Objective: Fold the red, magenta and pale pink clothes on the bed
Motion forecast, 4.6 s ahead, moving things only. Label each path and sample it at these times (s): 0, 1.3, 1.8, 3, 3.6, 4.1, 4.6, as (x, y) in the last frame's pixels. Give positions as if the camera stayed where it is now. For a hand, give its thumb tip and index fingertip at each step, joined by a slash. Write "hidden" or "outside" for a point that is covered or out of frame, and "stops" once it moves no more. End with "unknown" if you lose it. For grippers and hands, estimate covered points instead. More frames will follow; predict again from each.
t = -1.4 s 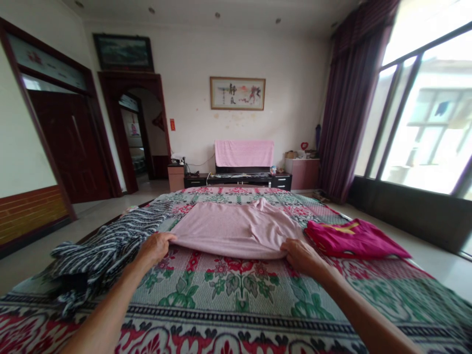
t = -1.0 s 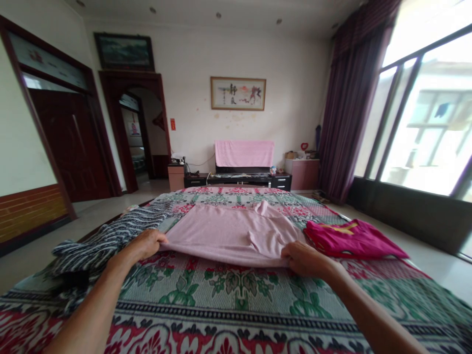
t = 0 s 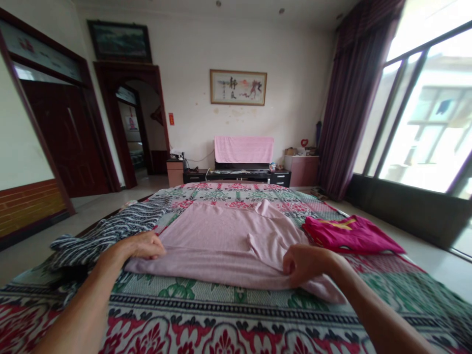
left hand: (161, 253)/(155, 260) (248, 249)/(247, 252) (246, 248)/(250, 240) (247, 251)/(248, 244) stops
right hand: (296, 281)/(289, 278) (283, 246)/(276, 244) (283, 245)/(276, 244) unknown

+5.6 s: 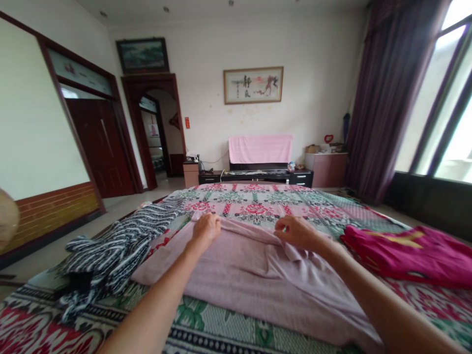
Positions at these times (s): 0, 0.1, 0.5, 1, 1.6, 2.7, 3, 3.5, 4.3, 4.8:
left hand: (217, 222)/(220, 223) (204, 222)/(206, 227) (198, 226)/(200, 226) (188, 232)/(189, 235) (189, 233)/(189, 239) (182, 228)/(187, 228) (179, 230)/(185, 229) (196, 232)/(196, 231) (193, 220)/(191, 217) (194, 217)/(192, 215)
right hand: (280, 233)/(279, 233) (274, 247)/(274, 247) (286, 245)/(275, 246) (288, 242)/(280, 245) (290, 241)/(282, 245) (272, 243)/(269, 241) (271, 242)/(267, 241) (281, 230)/(281, 235) (267, 238)/(266, 242) (266, 241)/(259, 238)

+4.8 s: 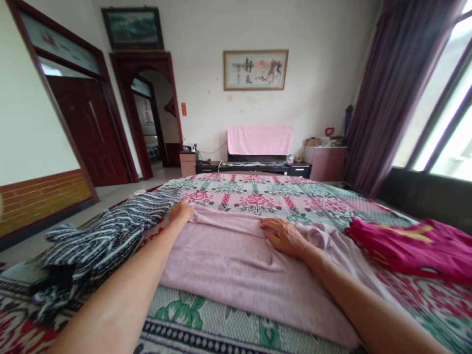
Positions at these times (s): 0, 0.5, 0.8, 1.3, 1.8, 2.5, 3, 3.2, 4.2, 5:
pale pink shirt: (240, 259) (244, 262) (243, 263) (242, 261) (242, 261) (242, 261) (241, 260) (242, 257) (241, 260) (231, 263)
left hand: (191, 206)/(190, 205) (190, 223)/(193, 223) (186, 219)/(191, 215) (187, 208)/(191, 207) (188, 207)/(188, 206) (186, 206)/(189, 200) (187, 204)/(190, 201) (195, 195)/(196, 193) (186, 209)/(189, 202) (193, 204)/(194, 198)
right hand: (268, 232)/(261, 229) (257, 235)/(252, 238) (255, 236)/(248, 235) (260, 230)/(250, 230) (261, 231)/(252, 231) (262, 231)/(252, 232) (264, 227)/(255, 231) (268, 219)/(259, 217) (259, 225)/(250, 226) (196, 207)/(198, 205)

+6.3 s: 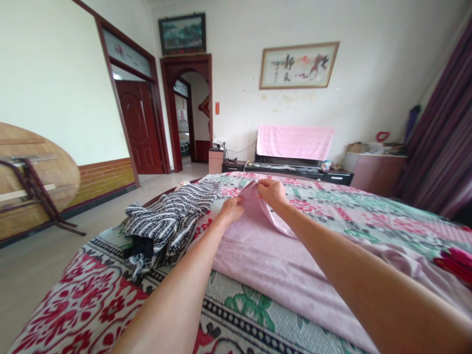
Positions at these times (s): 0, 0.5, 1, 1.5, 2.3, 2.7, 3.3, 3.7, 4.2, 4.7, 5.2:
pale pink shirt: (281, 264) (280, 264) (279, 264) (280, 266) (281, 264) (281, 263) (280, 263) (282, 262) (293, 265) (308, 272) (310, 266)
left hand: (243, 213)/(248, 205) (242, 212)/(248, 201) (234, 204)/(231, 199) (229, 214)/(233, 211) (246, 210)/(247, 212) (256, 223)/(253, 225) (256, 222)/(253, 224) (256, 223)/(253, 224) (260, 223)/(258, 224) (352, 258)/(364, 261) (356, 233)/(361, 231)
right hand: (260, 186)/(255, 186) (246, 198)/(243, 200) (269, 214)/(264, 214) (282, 234)/(273, 235) (316, 221)/(304, 220) (333, 239)/(326, 237) unknown

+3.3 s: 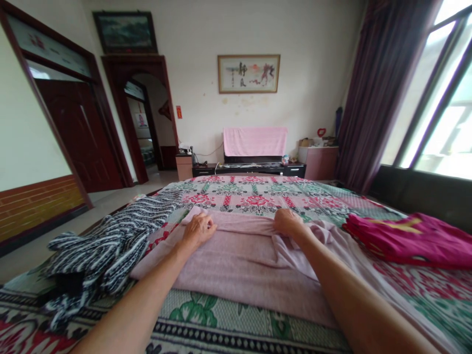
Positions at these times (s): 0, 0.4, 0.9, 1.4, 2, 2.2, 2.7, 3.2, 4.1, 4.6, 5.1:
pale pink shirt: (237, 258) (238, 256) (246, 257) (256, 260) (256, 255) (256, 255) (250, 253) stops
left hand: (213, 225)/(211, 227) (213, 225)/(211, 227) (216, 224)/(215, 226) (288, 239)/(296, 239) (288, 218)/(292, 215) (284, 225)/(287, 227) (283, 234)/(291, 230) (340, 275)/(331, 263) (302, 208)/(301, 213) (327, 269)/(328, 271) (318, 266)/(324, 268)

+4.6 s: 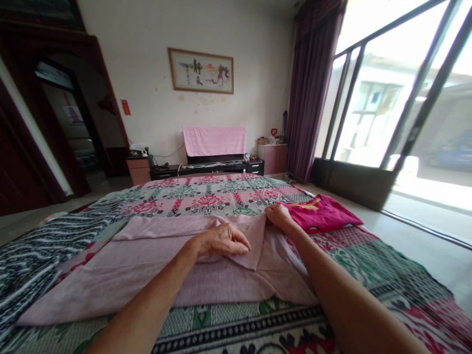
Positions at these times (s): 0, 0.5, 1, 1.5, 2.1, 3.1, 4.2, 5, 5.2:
left hand: (246, 253)/(250, 254) (239, 252)/(246, 253) (213, 225)/(214, 224) (208, 225)/(212, 226) (196, 229)/(199, 229) (196, 229)/(199, 231) (189, 230)/(188, 234) (197, 235)/(200, 236) (197, 236)/(202, 237)
right hand: (268, 211)/(264, 217) (269, 216)/(266, 210) (253, 217)/(246, 216) (250, 217)/(248, 218) (211, 230)/(219, 231) (220, 223)/(219, 226) (221, 228)/(221, 233) (230, 220)/(226, 221) (228, 222)/(225, 222)

